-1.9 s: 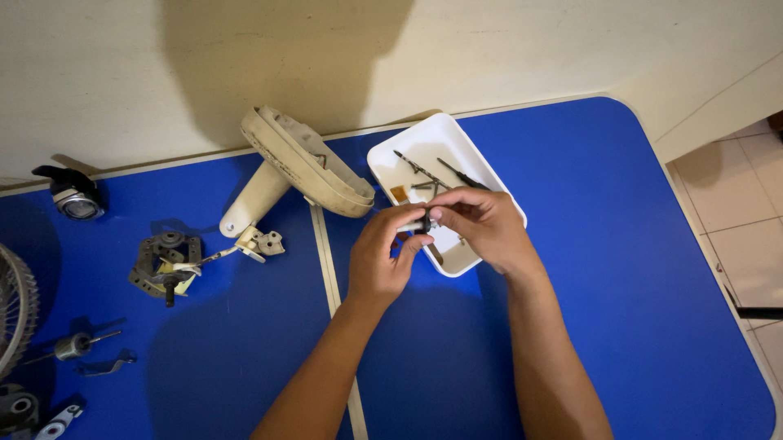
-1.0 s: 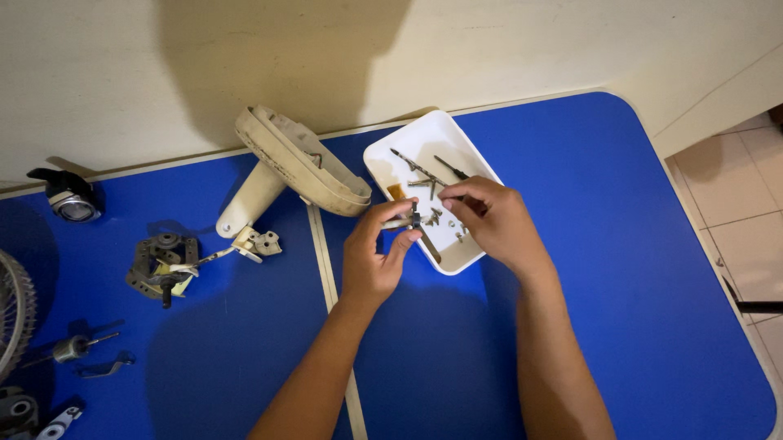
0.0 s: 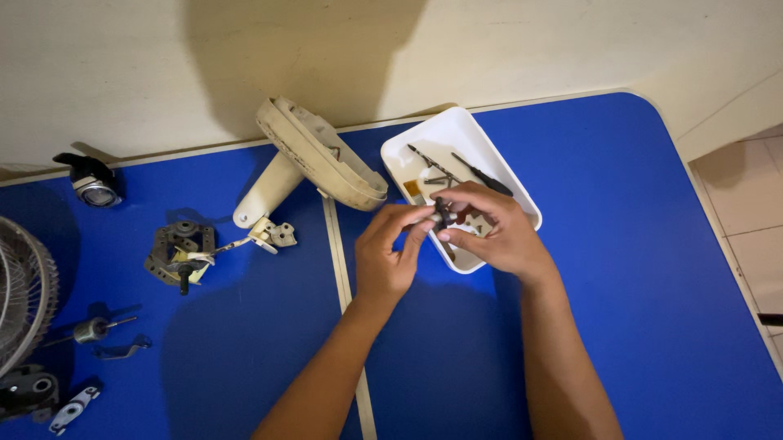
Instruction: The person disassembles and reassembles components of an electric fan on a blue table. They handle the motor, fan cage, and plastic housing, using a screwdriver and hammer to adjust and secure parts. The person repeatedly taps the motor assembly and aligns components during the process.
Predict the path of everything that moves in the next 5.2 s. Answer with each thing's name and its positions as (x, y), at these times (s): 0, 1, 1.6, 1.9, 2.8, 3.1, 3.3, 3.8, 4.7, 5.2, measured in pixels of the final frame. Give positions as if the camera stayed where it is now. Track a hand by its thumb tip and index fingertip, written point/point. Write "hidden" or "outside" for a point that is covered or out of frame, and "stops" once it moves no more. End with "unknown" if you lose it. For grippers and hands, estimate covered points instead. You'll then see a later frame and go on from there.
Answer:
black plastic gear cover with white shaft: (442, 215) (447, 217) (448, 216) (446, 217) (451, 215) (449, 220) (448, 224) (451, 223) (447, 227) (443, 233)
right hand: (438, 241)/(437, 198) (448, 240)/(446, 199) (447, 239)/(448, 197) (445, 240)/(445, 196) (451, 238)/(460, 204) (451, 243)/(458, 208) (449, 247)/(460, 214) (450, 246)/(462, 212) (444, 249)/(464, 203) (440, 254)/(458, 213)

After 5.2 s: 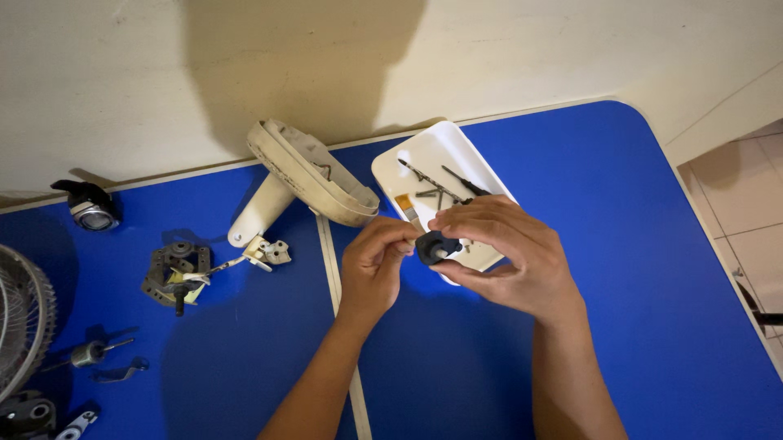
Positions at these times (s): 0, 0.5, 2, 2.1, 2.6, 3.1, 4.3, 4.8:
black plastic gear cover with white shaft: (434, 247) (434, 249) (446, 223) (444, 226) (446, 223) (420, 227) (384, 234) (382, 237)
small paintbrush with orange bristles: (412, 216) (412, 216) (412, 216) (412, 216) (412, 216) (412, 216) (417, 229) (435, 230)
left hand: (411, 238)/(419, 233) (410, 241)/(423, 241) (423, 242)/(413, 229) (426, 242)/(416, 229) (419, 237)/(412, 223) (401, 242)/(397, 234) (366, 258)/(366, 248) (363, 263)/(363, 250)
right hand: (431, 268)/(446, 228) (431, 267)/(447, 230) (455, 236)/(449, 206) (455, 234)/(446, 210) (450, 246)/(452, 209) (456, 214)/(454, 203) (421, 244)/(431, 234) (438, 231)/(442, 224)

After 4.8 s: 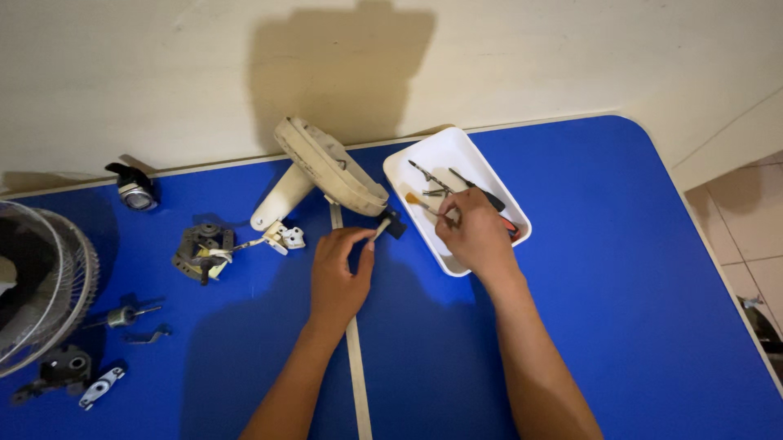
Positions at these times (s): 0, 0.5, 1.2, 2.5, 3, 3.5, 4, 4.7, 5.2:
small paintbrush with orange bristles: (437, 214) (424, 200) (223, 317) (225, 276) (259, 269) (297, 263) (303, 243) (284, 246) (282, 240)
motor stator with yellow coil: (204, 252) (204, 252) (204, 252) (228, 247) (252, 256) (280, 272) (279, 274) (285, 270) (286, 273)
gray metal motor bracket with black pivot pin: (203, 262) (203, 262) (203, 262) (237, 254) (261, 263) (288, 267) (285, 269) (291, 263) (291, 266)
left hand: (371, 244)/(372, 232) (348, 259)/(351, 241) (209, 303)/(208, 290) (256, 267)/(232, 228) (280, 277)/(262, 242) (303, 281)/(282, 258) (305, 279)/(287, 254) stops
right hand: (441, 220)/(445, 214) (441, 207)/(439, 188) (293, 293)/(285, 275) (300, 255)/(300, 240) (327, 247)/(325, 238) (353, 238)/(346, 226) (363, 235)/(357, 220) (359, 236)/(348, 227) (355, 229)/(345, 223)

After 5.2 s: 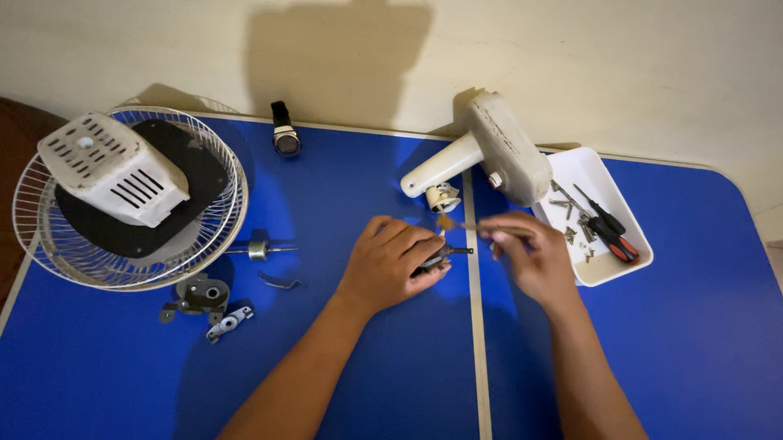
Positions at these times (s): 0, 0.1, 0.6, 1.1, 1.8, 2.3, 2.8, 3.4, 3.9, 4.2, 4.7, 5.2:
small paintbrush with orange bristles: (483, 229) (476, 216) (460, 200) (448, 193) (456, 201) (466, 206) (476, 218) (473, 224) (495, 214) (489, 215) (470, 220) (469, 218)
motor stator with yellow coil: (428, 260) (429, 261) (434, 265) (436, 265) (439, 264) (438, 262) (404, 242) (392, 238) (392, 234) (394, 235) (402, 241) (398, 219)
gray metal motor bracket with black pivot pin: (438, 254) (439, 254) (443, 255) (448, 256) (448, 256) (448, 255) (413, 231) (399, 232) (401, 236) (402, 239) (408, 241) (415, 239)
left hand: (445, 268)/(440, 242) (444, 267)/(439, 242) (447, 281)/(445, 245) (444, 276)/(449, 247) (443, 273)/(449, 247) (442, 271)/(449, 246) (409, 252)/(414, 216) (409, 230)/(406, 216) (412, 228)/(407, 223) (420, 236)/(408, 219) (418, 257)/(415, 225) (416, 251)/(422, 224)
right hand: (494, 231)/(483, 223) (486, 225)/(477, 216) (464, 202)/(462, 193) (443, 193)/(453, 188) (451, 196)/(468, 195) (471, 194)/(475, 194) (484, 217)/(482, 210) (493, 225)/(480, 218) (507, 230)/(501, 214) (506, 223)/(504, 209) (486, 230)/(478, 223) (484, 221)/(481, 216)

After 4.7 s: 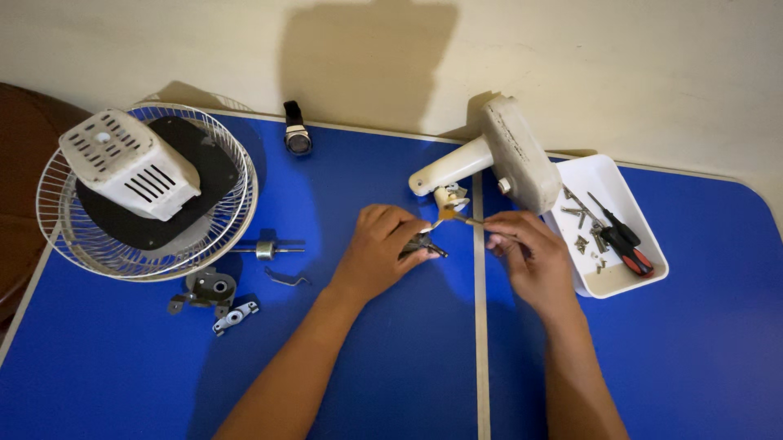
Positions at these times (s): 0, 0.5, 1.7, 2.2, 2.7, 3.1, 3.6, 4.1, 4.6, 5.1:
small paintbrush with orange bristles: (481, 224) (480, 221) (476, 216) (468, 223) (479, 229) (470, 238) (463, 239) (462, 228) (452, 235) (453, 230)
motor stator with yellow coil: (414, 243) (410, 222) (408, 234) (407, 235) (406, 237) (410, 237) (415, 236) (408, 251) (407, 259) (407, 259)
gray metal motor bracket with black pivot pin: (420, 243) (426, 241) (418, 234) (417, 234) (411, 234) (411, 237) (413, 236) (402, 223) (387, 218) (382, 213)
left hand: (429, 259)/(426, 228) (428, 253)/(433, 226) (429, 251)/(423, 226) (422, 255)/(422, 222) (424, 251)/(421, 220) (428, 255)/(419, 220) (433, 250)/(418, 216) (423, 234)/(404, 218) (415, 215)/(402, 215) (407, 206)/(392, 211)
right hand: (497, 234)/(489, 226) (495, 224)/(492, 219) (487, 210)/(485, 206) (484, 221)/(481, 216) (503, 227)/(498, 224) (478, 239)/(478, 232) (474, 243)/(472, 237) (475, 240)/(474, 232) (455, 252)/(462, 236) (461, 248)/(467, 235)

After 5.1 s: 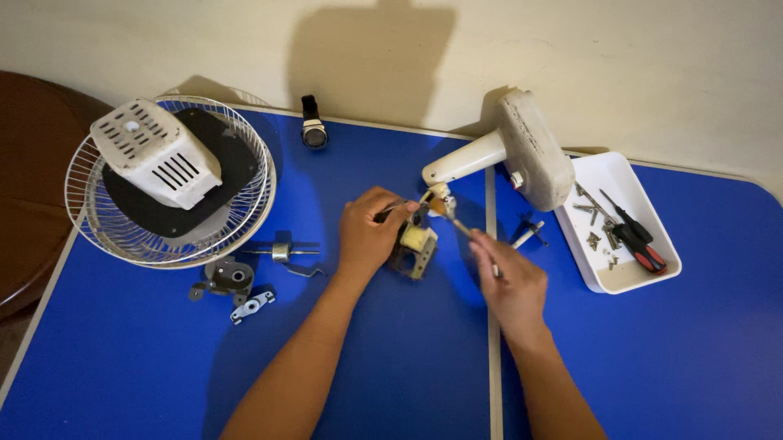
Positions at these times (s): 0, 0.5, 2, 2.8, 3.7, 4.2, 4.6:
small paintbrush with orange bristles: (462, 229) (466, 224) (490, 223) (488, 231) (542, 250) (527, 250) (525, 247)
gray metal motor bracket with black pivot pin: (393, 210) (391, 212) (397, 215) (407, 221) (463, 233) stops
left hand: (417, 204)/(402, 209) (417, 205)/(408, 206) (422, 212)/(414, 211) (432, 220)/(420, 214) (473, 231)/(466, 227) stops
right hand: (470, 247)/(476, 233) (479, 245)/(482, 231) (495, 236)/(498, 223) (498, 238)/(499, 228) (558, 259)/(554, 252) (538, 268)/(539, 256) (536, 267)/(539, 252)

